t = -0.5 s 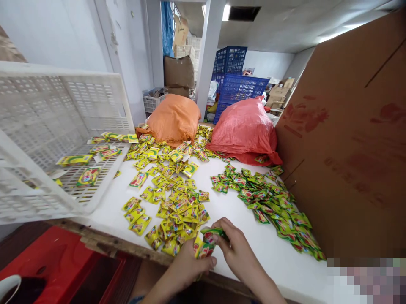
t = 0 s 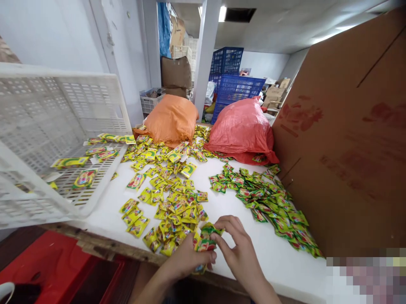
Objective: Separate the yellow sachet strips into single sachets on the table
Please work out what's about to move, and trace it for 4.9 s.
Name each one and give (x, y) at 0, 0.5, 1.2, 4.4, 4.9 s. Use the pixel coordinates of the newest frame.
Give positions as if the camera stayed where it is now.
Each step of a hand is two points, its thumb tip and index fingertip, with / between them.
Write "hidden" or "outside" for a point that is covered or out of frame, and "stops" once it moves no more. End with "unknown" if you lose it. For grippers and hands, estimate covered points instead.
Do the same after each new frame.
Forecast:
yellow-green pouch with white flap: (204, 250) (213, 250) (213, 250) hidden hidden
yellow-green pouch with white flap: (136, 181) (136, 181) (136, 181) (136, 181) (149, 185)
left hand: (216, 256)/(213, 245) (225, 253)/(221, 228) (213, 243)/(210, 222) (132, 175)/(113, 175) (153, 190)/(146, 180)
right hand: (217, 233)/(213, 231) (227, 241)/(230, 233) (224, 236)/(222, 224) unknown

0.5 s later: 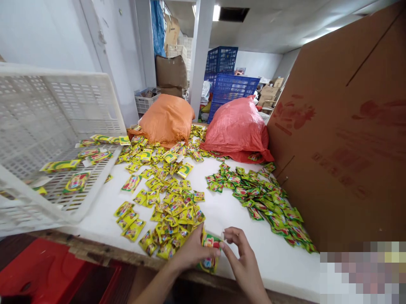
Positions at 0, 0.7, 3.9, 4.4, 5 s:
yellow-green pouch with white flap: (131, 182) (131, 182) (131, 182) (145, 187) (206, 244)
left hand: (222, 255)/(218, 229) (210, 245)/(207, 223) (126, 177)/(107, 178) (149, 192)/(142, 182) (204, 263)/(203, 221)
right hand: (224, 242)/(227, 233) (220, 237)/(219, 224) unknown

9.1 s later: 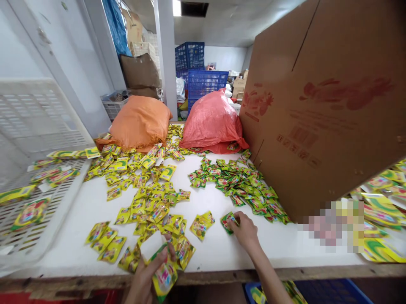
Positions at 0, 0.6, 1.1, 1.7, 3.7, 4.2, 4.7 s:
yellow-green pouch with white flap: (161, 270) (200, 248) (197, 244) (197, 245) (214, 255) hidden hidden
yellow-green pouch with white flap: (30, 213) (30, 213) (30, 213) (30, 213) (30, 213) (30, 213) (64, 201)
small green sachets: (229, 222) (227, 243) (202, 230) hidden hidden hidden hidden
left hand: (169, 249)/(168, 235) (216, 249)/(212, 235) (211, 253)/(212, 234) (209, 245)/(202, 225) (207, 251)/(206, 231) (120, 203)/(117, 195) (76, 202)/(52, 200)
right hand: (230, 219)/(233, 219) (227, 247)/(224, 242) (206, 235)/(201, 237) (208, 238)/(206, 231) (221, 250)/(218, 244) unknown

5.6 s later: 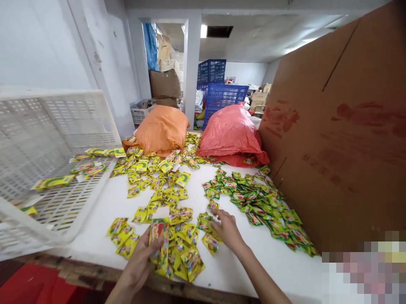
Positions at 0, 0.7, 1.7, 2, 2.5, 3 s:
yellow-green pouch with white flap: (159, 238) (163, 260) (197, 267) (206, 258) (215, 268) (216, 268)
small green sachets: (205, 222) (203, 223) (198, 246) (208, 246) hidden hidden
left hand: (166, 238)/(165, 222) (172, 253)/(173, 248) (209, 269)/(207, 260) (219, 266)/(217, 249) (228, 270)/(225, 250) (216, 258)/(215, 255)
right hand: (211, 223)/(209, 213) (209, 232)/(202, 224) (208, 248)/(199, 251) (218, 246)/(207, 247) (218, 261)/(214, 261) (224, 256)/(219, 254)

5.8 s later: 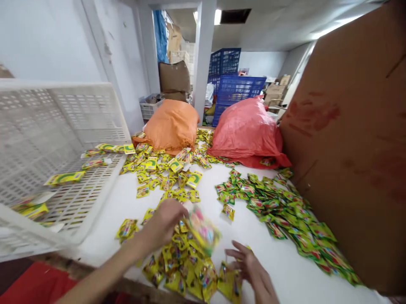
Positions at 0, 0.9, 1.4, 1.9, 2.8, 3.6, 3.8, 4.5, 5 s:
yellow-green pouch with white flap: (203, 230) (189, 275) (192, 277) (194, 278) (220, 292) outside outside (239, 294) (240, 295)
small green sachets: hidden (228, 198) (237, 202) (227, 214) (237, 251) (241, 285) (243, 282) (249, 285) (249, 275)
left hand: (179, 215)/(186, 215) (195, 265)/(192, 249) (199, 266)/(194, 249) (201, 269)/(199, 257) (232, 281)/(224, 250) outside/(249, 292) outside/(254, 303) outside/(257, 297) (261, 299)/(258, 289)
right hand: (247, 257)/(235, 247) (228, 202)/(229, 197) (233, 201)/(235, 201) (221, 212)/(221, 205) (241, 261)/(236, 233) (251, 283)/(238, 285) (251, 280)/(238, 279) (261, 287)/(244, 287) (262, 278)/(248, 264)

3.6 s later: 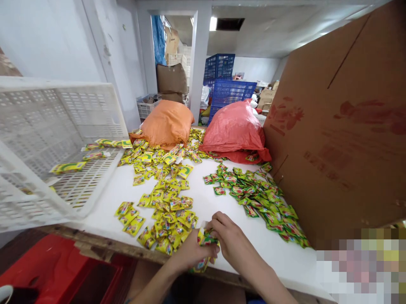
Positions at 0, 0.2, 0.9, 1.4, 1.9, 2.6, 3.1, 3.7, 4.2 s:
yellow-green pouch with white flap: (204, 248) (207, 250) (210, 243) (211, 243) (211, 243) (207, 246) (207, 247) (220, 251) hidden
small green sachets: (211, 234) (213, 235) (216, 233) (216, 226) hidden hidden hidden hidden hidden
left hand: (219, 250)/(217, 241) (221, 252)/(220, 247) (223, 249)/(223, 244) (224, 243)/(224, 239) (216, 244)/(208, 221) (207, 237)/(212, 234) (207, 227)/(211, 231) (202, 232)/(206, 223) (189, 178)/(188, 173)
right hand: (218, 233)/(209, 234) (220, 233)/(211, 233) (224, 234)/(212, 233) (225, 228)/(216, 219) (222, 240)/(218, 235) (214, 238)/(210, 233) (213, 230)/(211, 233) (232, 247)/(228, 240) unknown

